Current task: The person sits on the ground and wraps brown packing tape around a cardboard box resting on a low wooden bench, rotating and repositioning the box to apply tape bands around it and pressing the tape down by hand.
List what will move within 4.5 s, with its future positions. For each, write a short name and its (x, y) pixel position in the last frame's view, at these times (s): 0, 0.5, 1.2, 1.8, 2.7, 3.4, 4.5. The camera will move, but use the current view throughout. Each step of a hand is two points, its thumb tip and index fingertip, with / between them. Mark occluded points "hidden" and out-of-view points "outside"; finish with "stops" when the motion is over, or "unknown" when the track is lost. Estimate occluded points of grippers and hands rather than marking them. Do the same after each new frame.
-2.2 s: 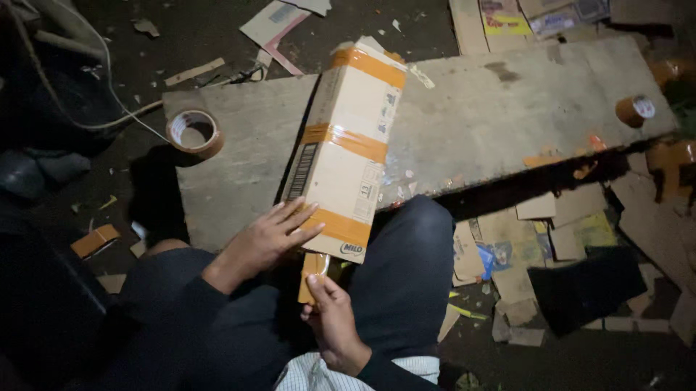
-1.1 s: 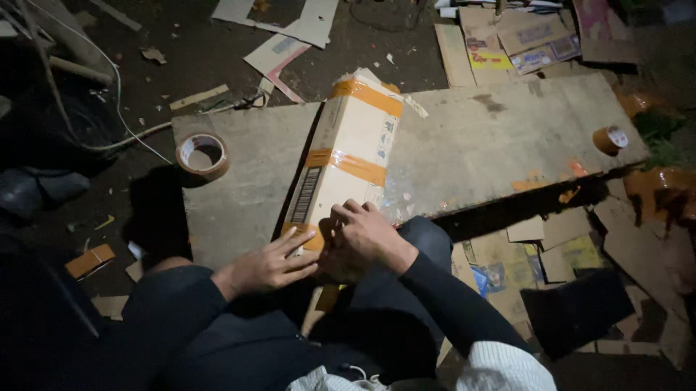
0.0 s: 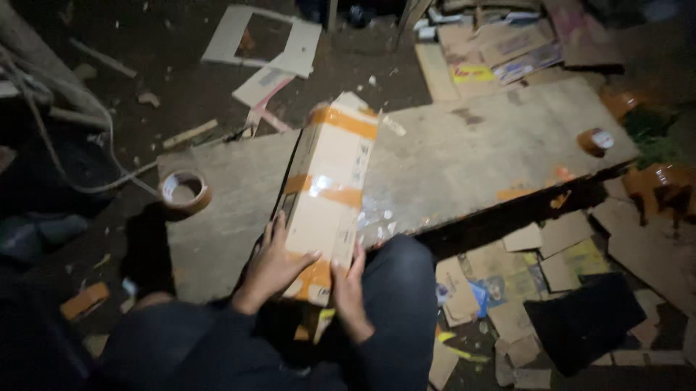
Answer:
long Milo cardboard box with tape bands: (329, 198) (330, 215) (330, 200) (309, 191) (293, 194) stops
left hand: (316, 256)/(275, 214) (287, 246)/(288, 192) (297, 247)/(293, 208) (270, 245)/(267, 223) (305, 338)/(312, 334) (309, 337)/(311, 330) (308, 350)/(306, 346)
right hand: (335, 260)/(356, 240) (303, 278)/(325, 268) (332, 273)/(338, 256) (340, 267)/(327, 265) (329, 350)/(323, 338) (319, 359)/(306, 369) (329, 327)/(326, 324)

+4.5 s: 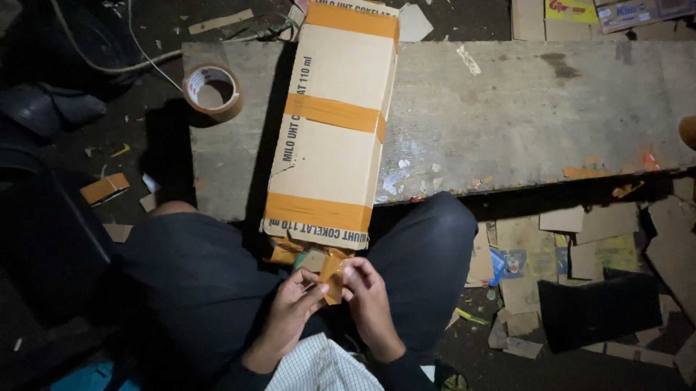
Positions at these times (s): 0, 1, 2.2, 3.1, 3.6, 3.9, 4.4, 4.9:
left hand: (321, 286)/(320, 282) (326, 236)/(360, 213) (351, 267)/(361, 218) (288, 277)/(289, 276) (289, 232)/(312, 188) (295, 227)/(315, 188) (305, 239)/(324, 225) (307, 237)/(324, 221)
right hand: (347, 270)/(344, 266) (353, 255)/(343, 264) (368, 189)/(376, 190) (304, 255)/(292, 257) (310, 239)/(304, 242) (318, 233)/(311, 235) (306, 255)/(299, 257) (314, 245)/(313, 238)

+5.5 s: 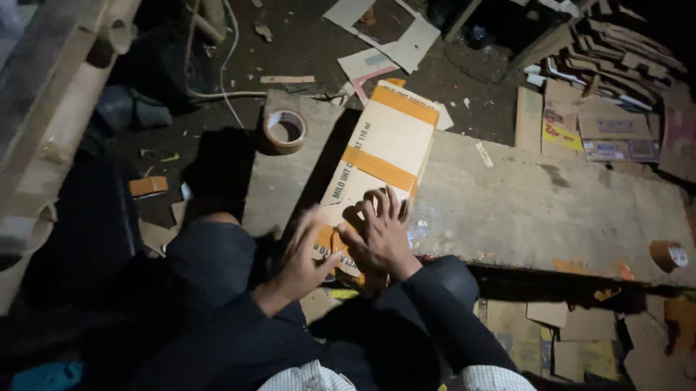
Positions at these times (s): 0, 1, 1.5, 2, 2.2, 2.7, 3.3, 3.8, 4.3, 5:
long Milo cardboard box with tape bands: (377, 174) (384, 155) (391, 167) stops
large brown packing tape roll: (285, 130) (278, 116) (357, 219) (369, 259) (356, 278) (351, 287) (345, 292) (335, 304) stops
left hand: (338, 246)/(325, 215) (288, 128)/(293, 122) (323, 255)/(328, 227) (342, 258)/(354, 238) (341, 268)/(346, 251) (332, 278)/(339, 264) (345, 312)/(347, 263) (337, 304)/(349, 276) (334, 301)/(344, 275) (333, 278)/(344, 275)
right hand: (344, 229)/(362, 204) (327, 192)/(353, 163) (353, 245)/(362, 213) (371, 283)/(373, 246) (366, 305)/(368, 272) (356, 316)/(361, 280) (348, 322)/(365, 269) (344, 336)/(352, 312) (339, 343)/(344, 316) (338, 341)/(345, 315)

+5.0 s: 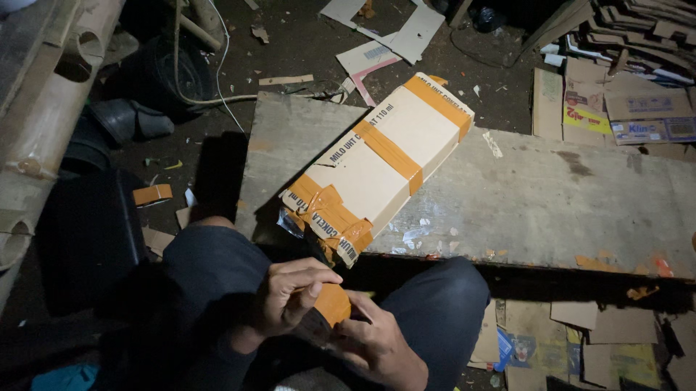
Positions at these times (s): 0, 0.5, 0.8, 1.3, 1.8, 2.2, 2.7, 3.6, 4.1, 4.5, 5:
long Milo cardboard box with tape bands: (381, 164) (381, 164) (381, 164) (381, 164) (381, 164) (381, 164) (381, 164) (386, 164) (397, 165) (402, 201) (393, 202)
large brown packing tape roll: (325, 307) (340, 282) (362, 259) (358, 260) (353, 264) (337, 286) (339, 209) (388, 278) (356, 280) (336, 328) (326, 329)
left hand: (321, 284)/(336, 279) (325, 260)/(340, 247) (342, 281)/(340, 250) (332, 270)/(332, 258) (342, 288)/(338, 283) (330, 271)/(305, 243) (282, 153)/(253, 151) (337, 172)/(303, 158) (375, 238)/(354, 169) (352, 274)/(364, 211) (363, 265)/(406, 245)
right hand: (330, 348)/(336, 321) (331, 316)/(346, 282) (338, 285)/(363, 263) (341, 288)/(354, 270) (349, 287)/(350, 281) (328, 311)/(346, 290) (336, 198)/(344, 203) (378, 260)/(376, 276) (353, 255)/(348, 260) (340, 311)/(341, 322) (328, 314)/(320, 305)

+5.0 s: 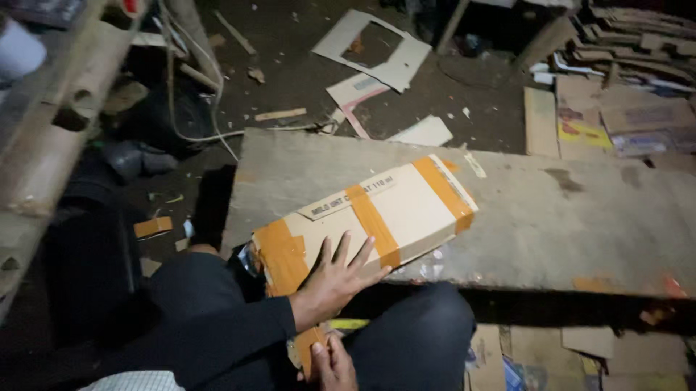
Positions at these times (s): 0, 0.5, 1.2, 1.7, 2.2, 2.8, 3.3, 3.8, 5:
long Milo cardboard box with tape bands: (364, 226) (350, 193) (345, 176) (393, 247) (375, 219) (373, 218) (375, 218) (379, 223) (358, 183)
large brown packing tape roll: (314, 355) (293, 285) (265, 260) (295, 324) (315, 316) (310, 316) (301, 309) (309, 329) (288, 273)
left hand: (348, 289)/(388, 267) (321, 232)/(370, 187) (314, 215)/(345, 159) (352, 269)/(389, 195) (354, 222)/(378, 179) (341, 273)/(387, 214) (338, 275)/(362, 212) (330, 244)/(357, 197) (331, 202)/(353, 141)
right hand: (315, 340)/(309, 331) (292, 264)/(286, 273) (272, 240)/(264, 258) (293, 311)/(290, 309) (313, 300)/(306, 305) (314, 297)/(307, 312) (298, 310)/(304, 289) (314, 314)/(302, 321) (291, 259)/(284, 263)

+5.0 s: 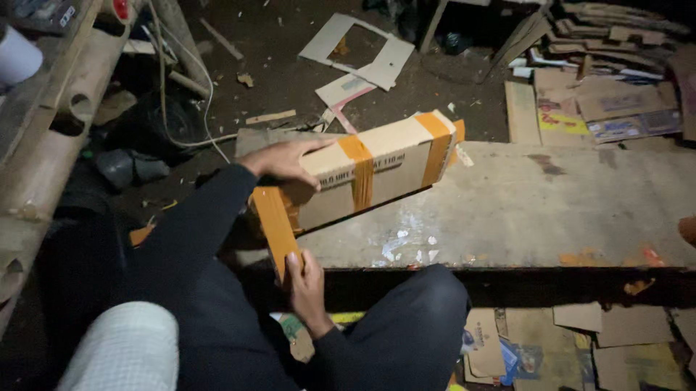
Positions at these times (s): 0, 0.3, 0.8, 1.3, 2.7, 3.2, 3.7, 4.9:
long Milo cardboard box with tape bands: (353, 176) (365, 214) (362, 206) (358, 202) (349, 196) (349, 196) (349, 196) (355, 192)
large brown packing tape roll: (289, 269) (307, 316) (303, 307) (315, 309) (326, 320) (333, 325) (330, 312) (322, 241)
left hand: (328, 197)/(346, 137) (329, 219)/(352, 180) (343, 261)/(362, 184) (336, 252)/(354, 182) (332, 310)/(302, 270) (338, 316)/(312, 299) (342, 312)/(333, 293) (296, 175)/(285, 169)
right hand: (291, 255)/(285, 261) (308, 306)/(300, 306) (301, 300)/(298, 300) (316, 296)/(310, 309) (402, 252)/(397, 238) (351, 289)/(336, 277) (365, 267)/(352, 267) (328, 231)/(320, 238)

